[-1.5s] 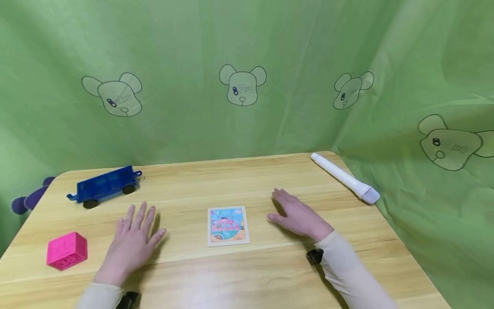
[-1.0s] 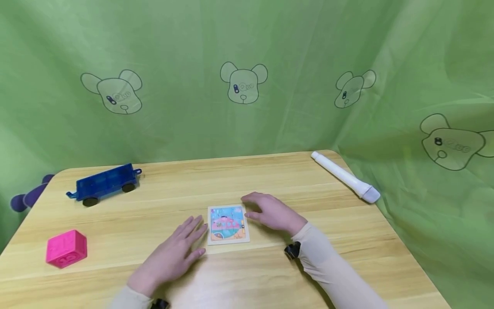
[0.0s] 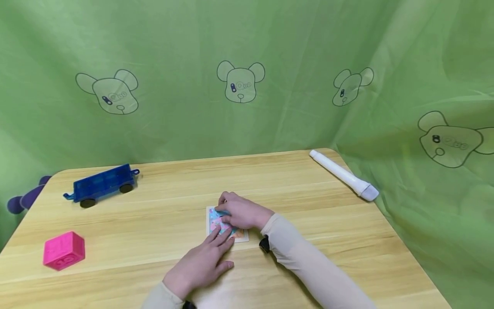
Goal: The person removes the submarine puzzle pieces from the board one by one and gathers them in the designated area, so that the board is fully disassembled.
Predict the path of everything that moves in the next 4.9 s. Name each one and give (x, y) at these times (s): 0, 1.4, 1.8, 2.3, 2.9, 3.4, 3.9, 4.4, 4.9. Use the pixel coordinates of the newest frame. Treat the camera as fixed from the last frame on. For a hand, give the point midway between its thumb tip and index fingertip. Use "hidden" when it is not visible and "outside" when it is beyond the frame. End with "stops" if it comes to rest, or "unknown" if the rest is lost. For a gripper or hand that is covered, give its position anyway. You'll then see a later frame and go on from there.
light blue corner puzzle piece: (215, 213) (215, 212) (222, 201) (251, 182) (258, 182) stops
right hand: (230, 213) (227, 207) (235, 195) (264, 178) (270, 177) (269, 175) (239, 203) (232, 213) (233, 213)

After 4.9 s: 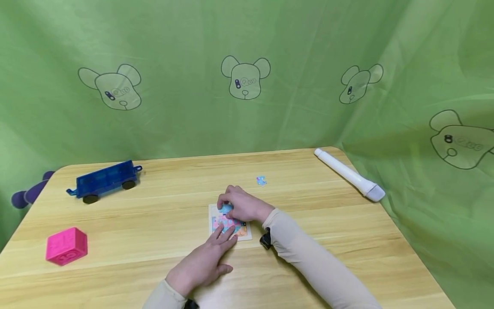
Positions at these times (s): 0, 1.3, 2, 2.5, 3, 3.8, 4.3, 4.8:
turquoise edge puzzle piece: (226, 209) (243, 193) (278, 178) (281, 179) stops
right hand: (236, 212) (253, 187) (289, 173) (292, 173) (292, 172) (249, 206) (247, 212) (248, 211)

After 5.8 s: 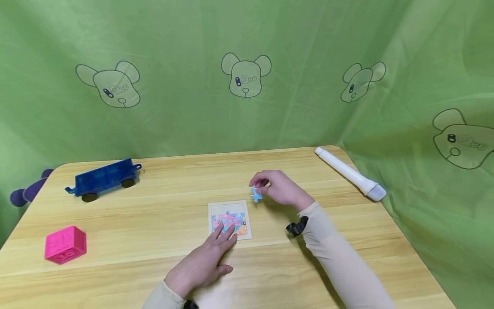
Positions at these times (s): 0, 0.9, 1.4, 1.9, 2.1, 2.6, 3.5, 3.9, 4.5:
light blue corner puzzle piece: (256, 194) (300, 179) stops
right hand: (266, 188) (309, 173) (313, 172) (313, 171) (310, 170) (282, 177) (242, 207) (235, 213) (234, 215)

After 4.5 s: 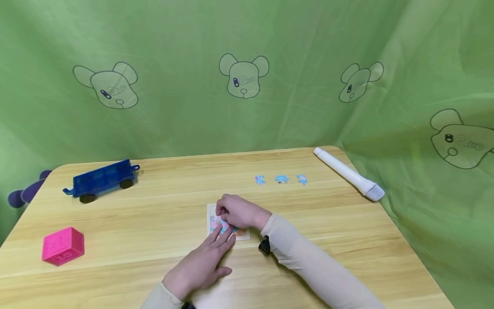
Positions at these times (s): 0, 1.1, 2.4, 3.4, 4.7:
pink and blue edge puzzle piece: (217, 220) (220, 213) (265, 201) hidden (265, 200)
right hand: (233, 215) (236, 208) (279, 196) (262, 200) (241, 212)

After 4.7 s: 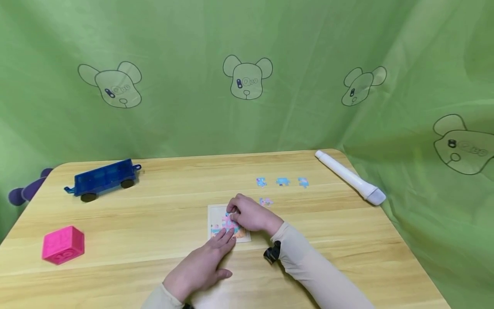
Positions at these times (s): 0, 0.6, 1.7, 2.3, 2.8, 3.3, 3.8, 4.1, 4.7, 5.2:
pink puzzle piece: (229, 221) (229, 220) (264, 198) (288, 199) stops
right hand: (242, 214) (240, 212) (275, 190) (299, 193) (302, 195) (301, 191) (293, 193) (282, 200) (256, 212) (248, 217)

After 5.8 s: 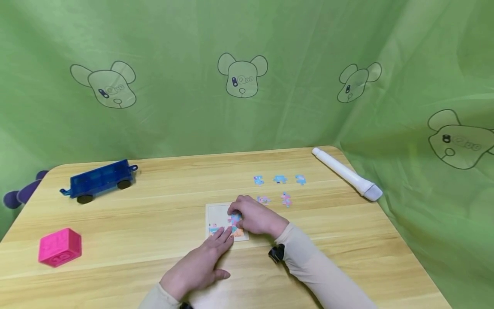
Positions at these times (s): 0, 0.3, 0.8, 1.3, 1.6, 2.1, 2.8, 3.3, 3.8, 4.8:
blue and pink puzzle piece with dark spot: (235, 220) (235, 219) (235, 217) (235, 218) (236, 216) (263, 204) (301, 196) (305, 195) stops
right hand: (244, 219) (244, 219) (244, 215) (246, 214) (247, 210) (273, 200) (309, 191) (317, 190) (308, 187) (246, 228)

